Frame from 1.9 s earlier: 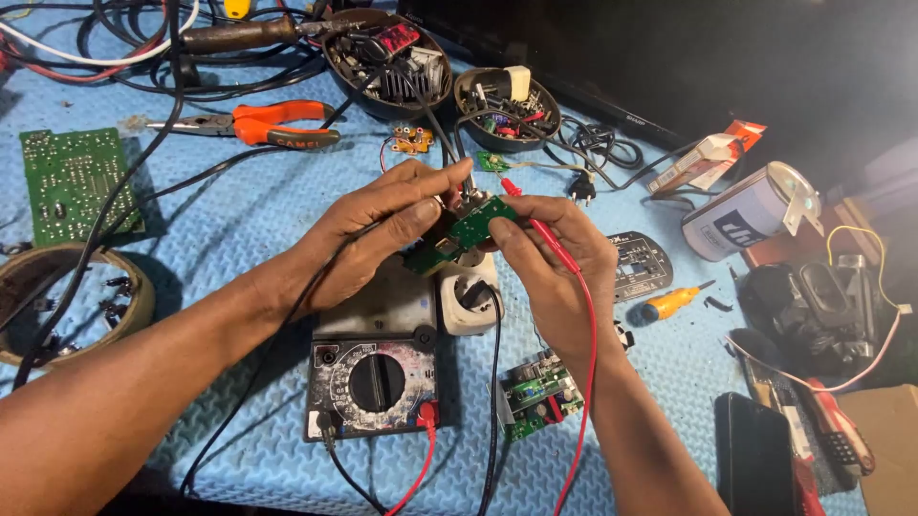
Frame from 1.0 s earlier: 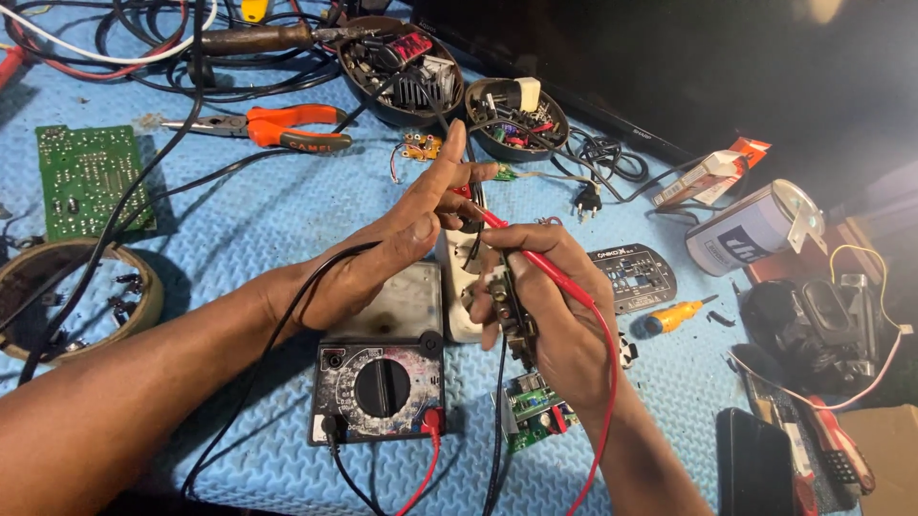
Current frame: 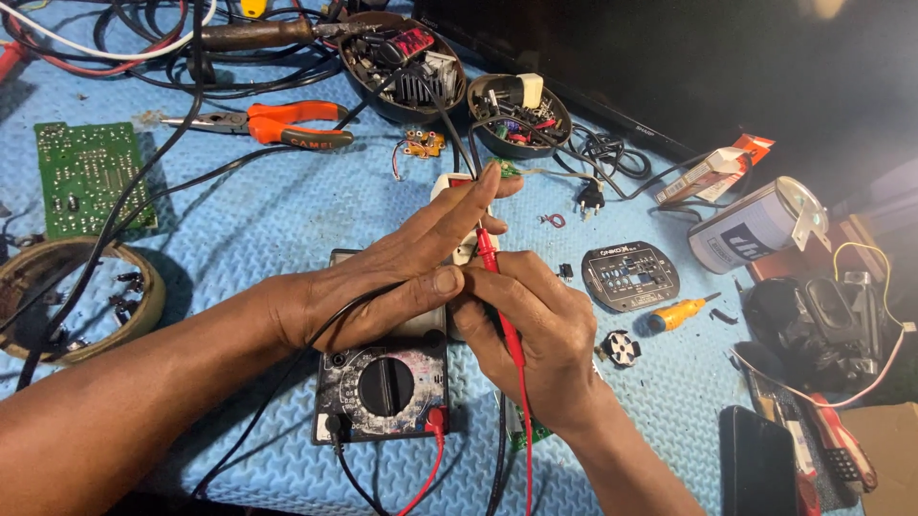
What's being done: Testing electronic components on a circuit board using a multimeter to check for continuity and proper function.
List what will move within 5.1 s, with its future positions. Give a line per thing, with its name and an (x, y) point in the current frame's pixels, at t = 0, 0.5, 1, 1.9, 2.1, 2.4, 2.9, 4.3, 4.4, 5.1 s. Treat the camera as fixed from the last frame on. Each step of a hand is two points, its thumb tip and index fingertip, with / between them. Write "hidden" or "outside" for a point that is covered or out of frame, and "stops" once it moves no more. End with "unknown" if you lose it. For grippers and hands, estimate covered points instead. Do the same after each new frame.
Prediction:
small narrow green circuit board: (498, 294) (491, 290) (515, 295) (519, 271) (497, 273) (485, 271) (476, 271) (461, 259) (460, 256) (451, 247)
red multimeter probe with lead: (501, 301) (536, 286) (560, 259) (571, 244) (567, 245) (566, 251) (556, 256) (548, 253) (550, 252) (579, 248)
black multimeter probe with lead: (384, 290) (401, 259) (409, 251) (408, 245) (400, 247) (397, 245) (407, 236) (405, 229) (401, 226) (392, 215)
left hand: (454, 282)/(491, 174) (461, 253)/(469, 267) (465, 244)/(469, 262) (464, 241)/(463, 254) (462, 238)/(464, 249) (462, 239)/(461, 250) (461, 238)/(458, 240) (454, 230)/(444, 227) (449, 223)/(437, 220) (441, 211)/(422, 214)
right hand: (466, 289)/(462, 275) (487, 272)/(493, 263) (524, 239)/(508, 234) (540, 228)/(534, 207) (527, 238)/(533, 202) (518, 244)/(527, 217) (502, 250)/(517, 223) (490, 247)/(508, 213) (508, 237)/(512, 211) (558, 240)/(541, 215)

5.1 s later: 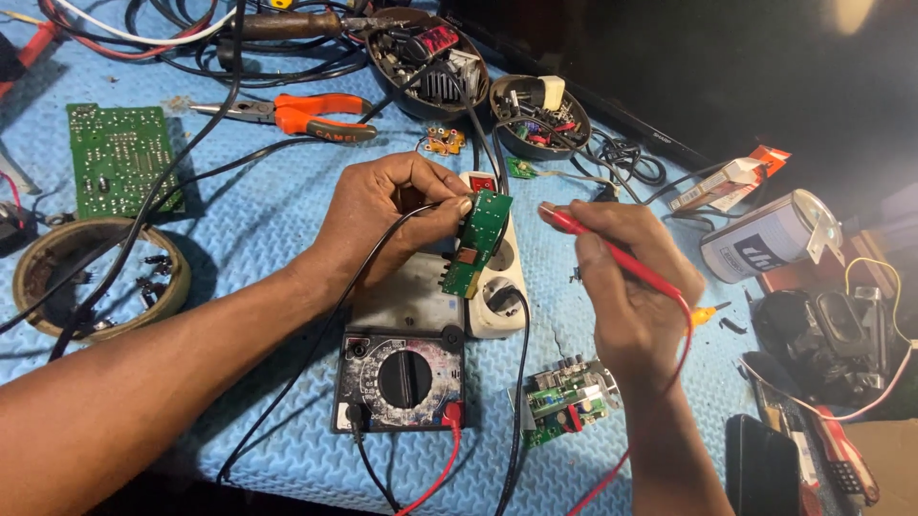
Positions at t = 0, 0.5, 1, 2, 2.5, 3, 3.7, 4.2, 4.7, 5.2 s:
red multimeter probe with lead: (610, 249) (573, 247) (574, 250) (572, 249) (570, 255) (567, 258) stops
black multimeter probe with lead: (422, 209) (422, 205) (426, 204) (423, 205) (425, 204) (422, 204) (419, 203) (405, 193) stops
left hand: (469, 208)/(451, 209) (464, 201)/(454, 199) (466, 204)/(453, 200) (466, 203)/(454, 203) (467, 205)/(458, 204) (465, 205)/(455, 203) (464, 201)/(455, 202) (463, 191)/(457, 199) stops
right hand: (588, 240)/(573, 215) (551, 239)/(536, 222) (548, 241)/(536, 221) (543, 236)/(537, 217) (539, 245)/(532, 232) (531, 247)/(524, 234) (531, 247)/(523, 233) (532, 243)/(524, 230) (531, 245)/(523, 232) (526, 249)/(521, 236)

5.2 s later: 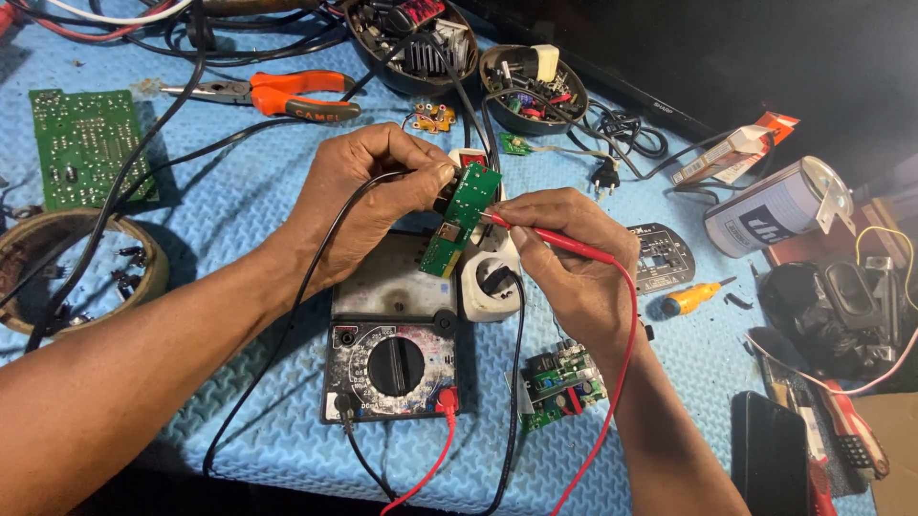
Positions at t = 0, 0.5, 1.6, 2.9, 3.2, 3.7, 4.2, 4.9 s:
right hand: (514, 227)/(508, 214) (512, 228)/(506, 214) (499, 235)/(504, 219) (499, 239)/(496, 224) (496, 239)/(493, 225) stops

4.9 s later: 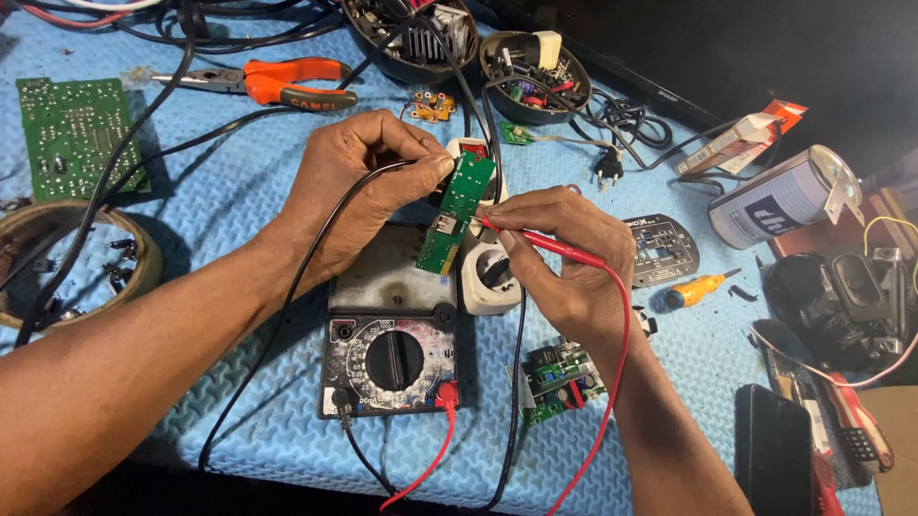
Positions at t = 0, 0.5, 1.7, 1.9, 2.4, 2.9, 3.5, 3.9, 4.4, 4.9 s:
right hand: (501, 237)/(491, 220) (503, 234)/(495, 220) (503, 230)/(497, 215) (502, 230)/(496, 215) (508, 223)/(502, 211) stops

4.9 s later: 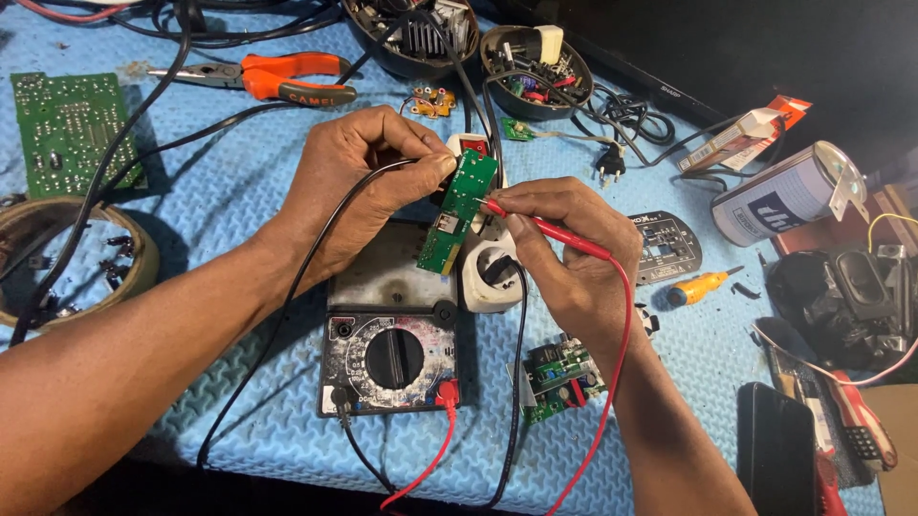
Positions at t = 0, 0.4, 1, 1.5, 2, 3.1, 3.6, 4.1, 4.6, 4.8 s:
red multimeter probe with lead: (548, 229) (544, 235) (539, 235) stops
right hand: (509, 214)/(503, 202) (503, 223)/(497, 211) (497, 228)/(491, 210) (496, 227)/(491, 208) (489, 230)/(486, 211) (488, 227)/(481, 220) stops

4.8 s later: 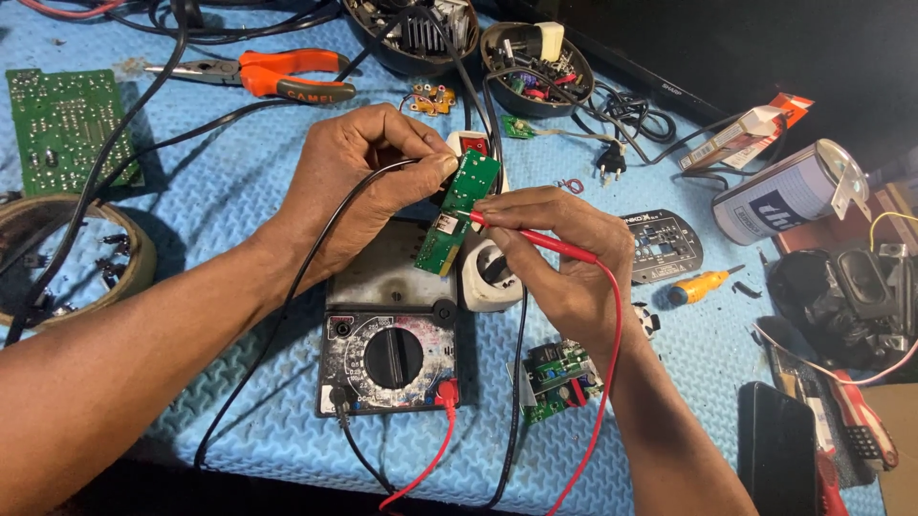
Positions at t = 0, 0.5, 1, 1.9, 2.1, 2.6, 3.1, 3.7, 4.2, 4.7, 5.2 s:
red multimeter probe with lead: (535, 236) (541, 227) (591, 165) (576, 195) (569, 195) (567, 196) stops
right hand: (492, 227)/(485, 221) (501, 216)/(498, 207) (539, 155)/(548, 133) (529, 184)/(521, 174) (519, 187)/(512, 175) (515, 189)/(512, 179) (514, 187)/(512, 176) (511, 189)/(510, 177) (517, 188)/(512, 172) (511, 190)/(509, 179) (510, 191)/(509, 178)

